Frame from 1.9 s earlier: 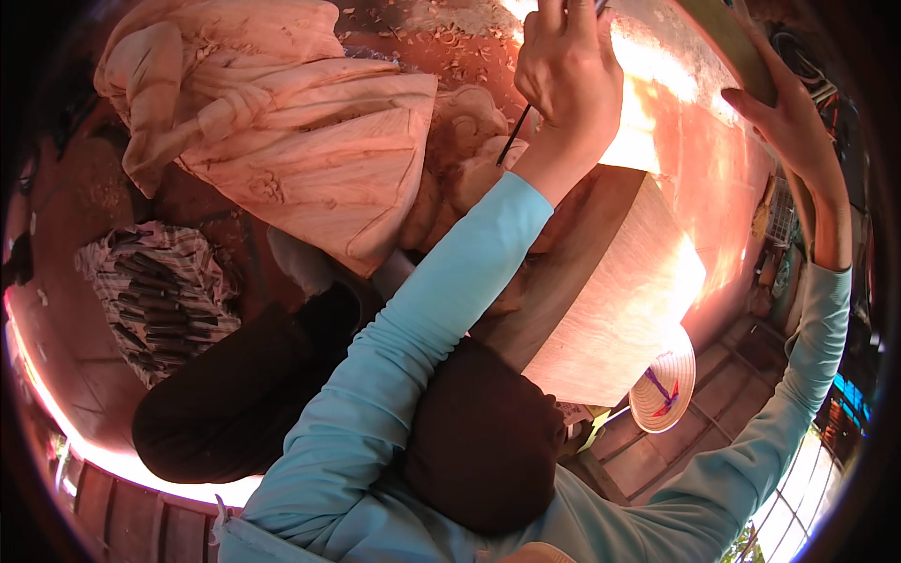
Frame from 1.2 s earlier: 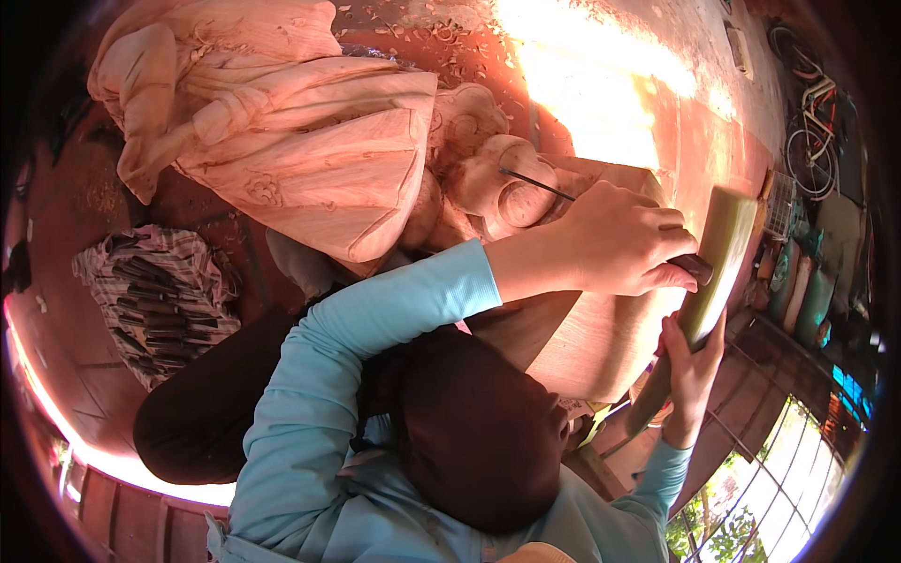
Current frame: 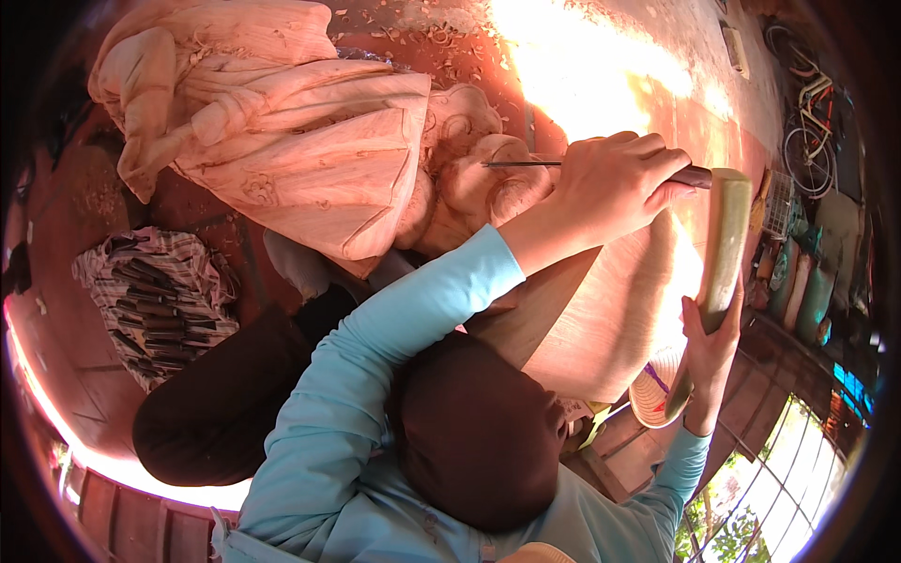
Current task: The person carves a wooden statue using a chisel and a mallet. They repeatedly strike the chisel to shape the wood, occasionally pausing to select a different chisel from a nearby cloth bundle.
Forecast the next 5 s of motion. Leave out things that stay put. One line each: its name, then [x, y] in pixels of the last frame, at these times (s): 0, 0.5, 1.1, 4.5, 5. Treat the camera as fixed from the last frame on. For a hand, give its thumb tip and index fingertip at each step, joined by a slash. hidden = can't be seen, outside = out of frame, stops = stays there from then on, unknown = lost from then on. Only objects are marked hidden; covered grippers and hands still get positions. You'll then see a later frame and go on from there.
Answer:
long green wooden mallet: [711, 307] [729, 270] [750, 200] hidden hidden
thin dark-handled chisel: [602, 167] [597, 137] [581, 111] [452, 97] [428, 97]
left hand: [687, 192]/[681, 168] [682, 139]/[679, 109] [664, 98]/[656, 63] outside outside
right hand: [691, 299]/[733, 264] [710, 246]/[741, 214] [728, 190]/[759, 146] unknown

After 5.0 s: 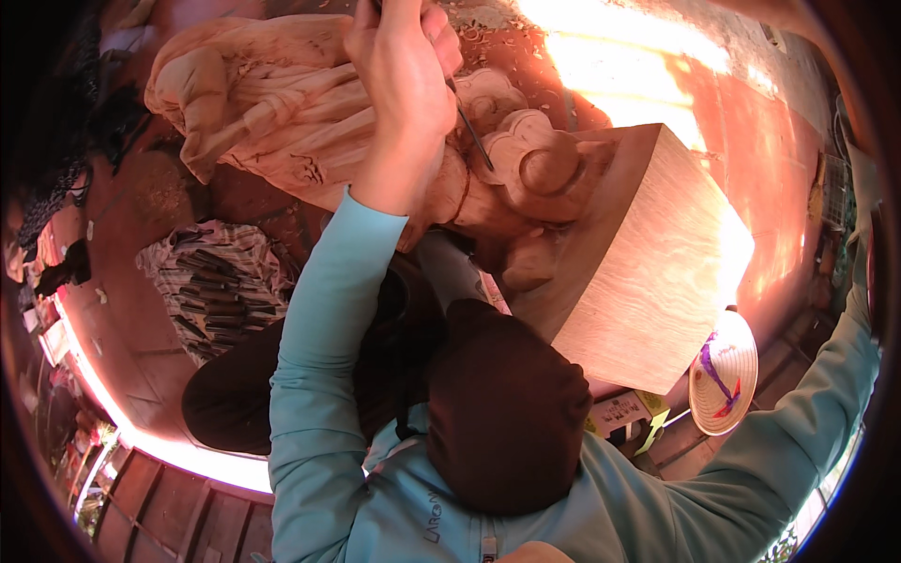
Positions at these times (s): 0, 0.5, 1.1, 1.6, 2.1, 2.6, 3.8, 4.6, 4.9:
long green wooden mallet: hidden hidden outside outside outside [706, 237] [708, 271] [705, 277] [683, 275]
thin dark-handled chisel: [436, 77] [415, 86] [399, 122] [381, 146] [387, 150] [469, 223] [436, 199] [150, 205] hidden
left hand: outside [373, 1]/outside [343, 36]/[351, 32] [319, 85]/[322, 82] [311, 96]/[325, 88] [529, 227]/[512, 147] [475, 186]/[503, 126] [259, 166]/[240, 123] [175, 275]/[158, 272]
right hand: outside outside outside outside [585, 35]/outside [677, 253]/[695, 185] [688, 257]/[697, 241] [677, 282]/[682, 247] [662, 295]/[670, 224]

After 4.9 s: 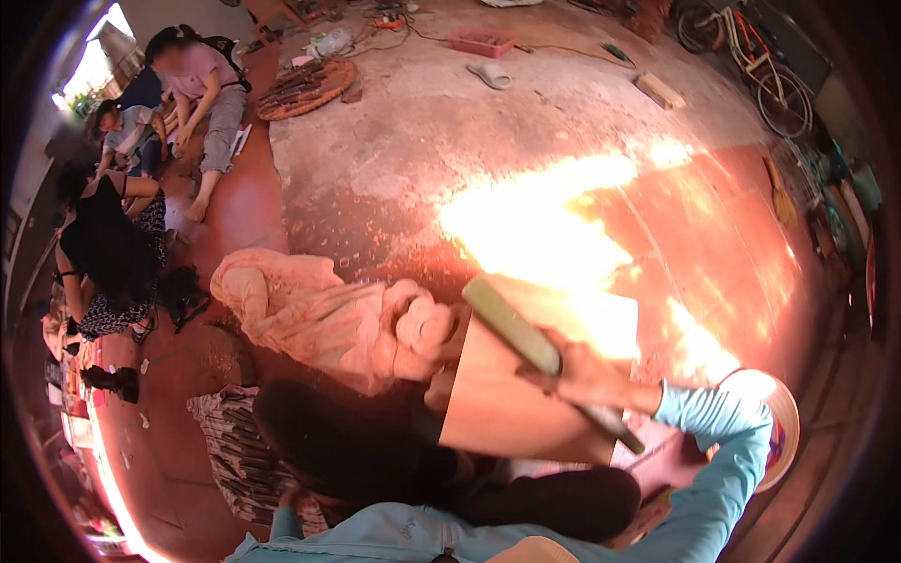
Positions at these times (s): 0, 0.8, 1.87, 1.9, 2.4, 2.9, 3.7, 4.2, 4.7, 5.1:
long green wooden mallet: [549, 359] [548, 362] [554, 347] [554, 348] [555, 351] [533, 339] [431, 217] [416, 224] [420, 228] [432, 209]
brown-handled gouge chisel: hidden hidden [346, 306] [351, 305] [390, 288] [389, 283] [392, 279] stops
left hand: [228, 401]/[216, 396] [220, 363]/[206, 363] [336, 280]/[331, 274] [343, 282]/[337, 275] [392, 270]/[380, 253] [396, 271]/[388, 245] [402, 276]/[405, 235] [400, 276]/[402, 234] [403, 277]/[406, 234] [407, 277]/[411, 231]
right hand: [525, 377]/[529, 330] [536, 390]/[525, 340] [538, 374]/[542, 338] [537, 373]/[541, 337] [536, 371]/[545, 335] [505, 352]/[520, 299] [402, 246]/[404, 171] [377, 252]/[392, 178] [381, 255]/[397, 183] [411, 230]/[394, 169]

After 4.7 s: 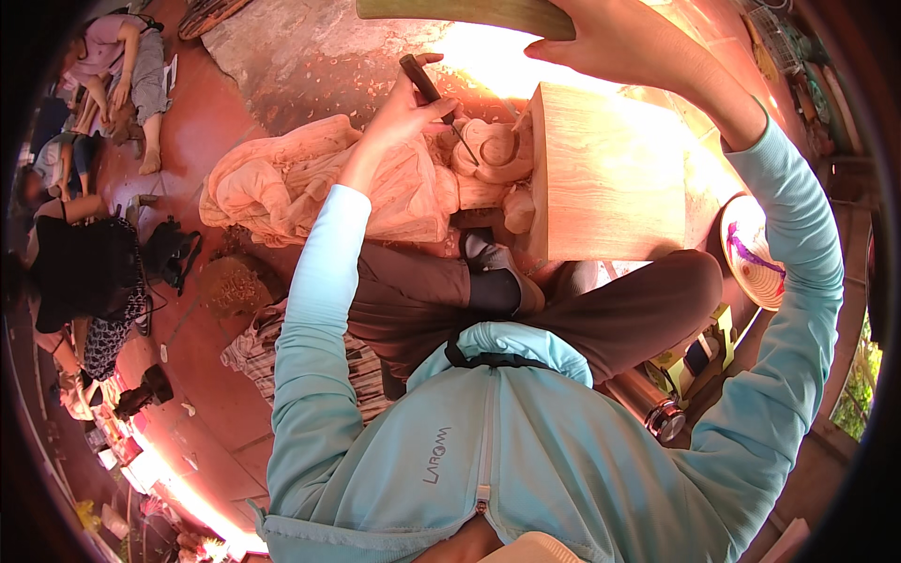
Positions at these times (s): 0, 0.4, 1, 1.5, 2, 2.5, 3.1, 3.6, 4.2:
long green wooden mallet: [560, 20] [538, 10] [500, 15] [490, 19] [457, 13] [520, 17] [500, 15] [496, 41] [504, 68]
brown-handled gouge chisel: [441, 107] [446, 106] [439, 112] [437, 119] [414, 131] [430, 131] [428, 140] [430, 148] [442, 164]
left hand: [455, 101]/[440, 61] [459, 100]/[446, 57] [452, 104]/[430, 66] [448, 108]/[425, 71] [437, 116]/[412, 82] [430, 114]/[409, 91] [426, 124]/[405, 108] [432, 137]/[409, 120] [436, 153]/[413, 139]
right hand: [532, 42]/outside [521, 29]/outside [500, 21]/[438, 1] [493, 19]/[424, 2] [462, 31]/[401, 22] [467, 42]/[411, 34] [445, 44]/[377, 43] [461, 74]/[379, 63] [467, 80]/[390, 79]

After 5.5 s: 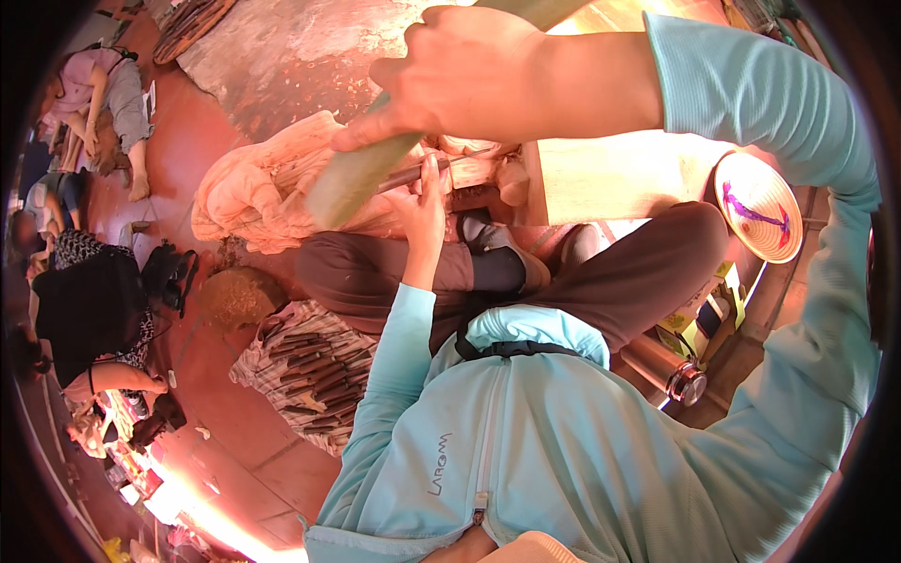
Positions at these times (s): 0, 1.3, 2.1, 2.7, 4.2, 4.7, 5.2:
long green wooden mallet: [450, 77] [465, 75] [536, 90] [555, 135] [595, 194] [619, 183] [646, 162]
brown-handled gouge chisel: [429, 167] [443, 174] [466, 194] hidden [490, 209] [502, 208] [515, 193]
left hand: [431, 162]/[394, 155] [447, 166]/[429, 162] [472, 179]/[468, 169] [478, 189]/[469, 177] [511, 186]/[490, 186] [519, 183]/[507, 187] [525, 179]/[514, 182]
right hand: [441, 100]/[362, 135] [446, 117]/[373, 156] [506, 145]/[424, 155] [532, 141]/[430, 188] [594, 182]/[502, 213] [609, 180]/[530, 219] [626, 171]/[554, 204]

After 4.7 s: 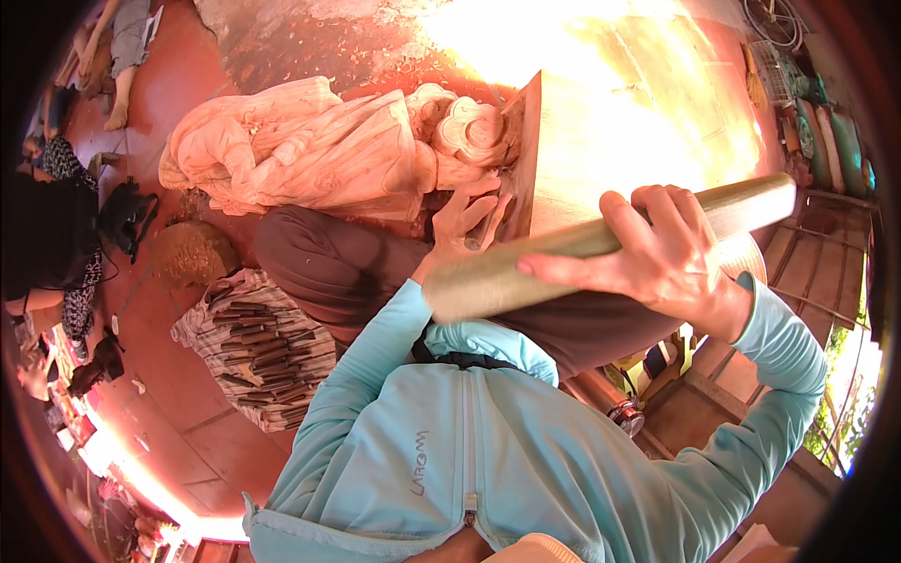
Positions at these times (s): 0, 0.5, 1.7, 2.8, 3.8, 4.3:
long green wooden mallet: [619, 239] [651, 224] [662, 218] [645, 229] [654, 242] [651, 242]
brown-handled gouge chisel: [483, 222] [500, 210] [508, 203] [509, 184] [518, 177] [518, 180]
left hand: [506, 200]/[493, 203] [512, 198]/[502, 199] [519, 194]/[528, 186] [516, 186]/[528, 172] [523, 190]/[536, 169] [522, 194]/[537, 173]
right hand: [607, 230]/[523, 258] [625, 223]/[550, 246] [635, 220]/[580, 250] [627, 228]/[585, 253] [619, 241]/[610, 252] [612, 257]/[607, 260]

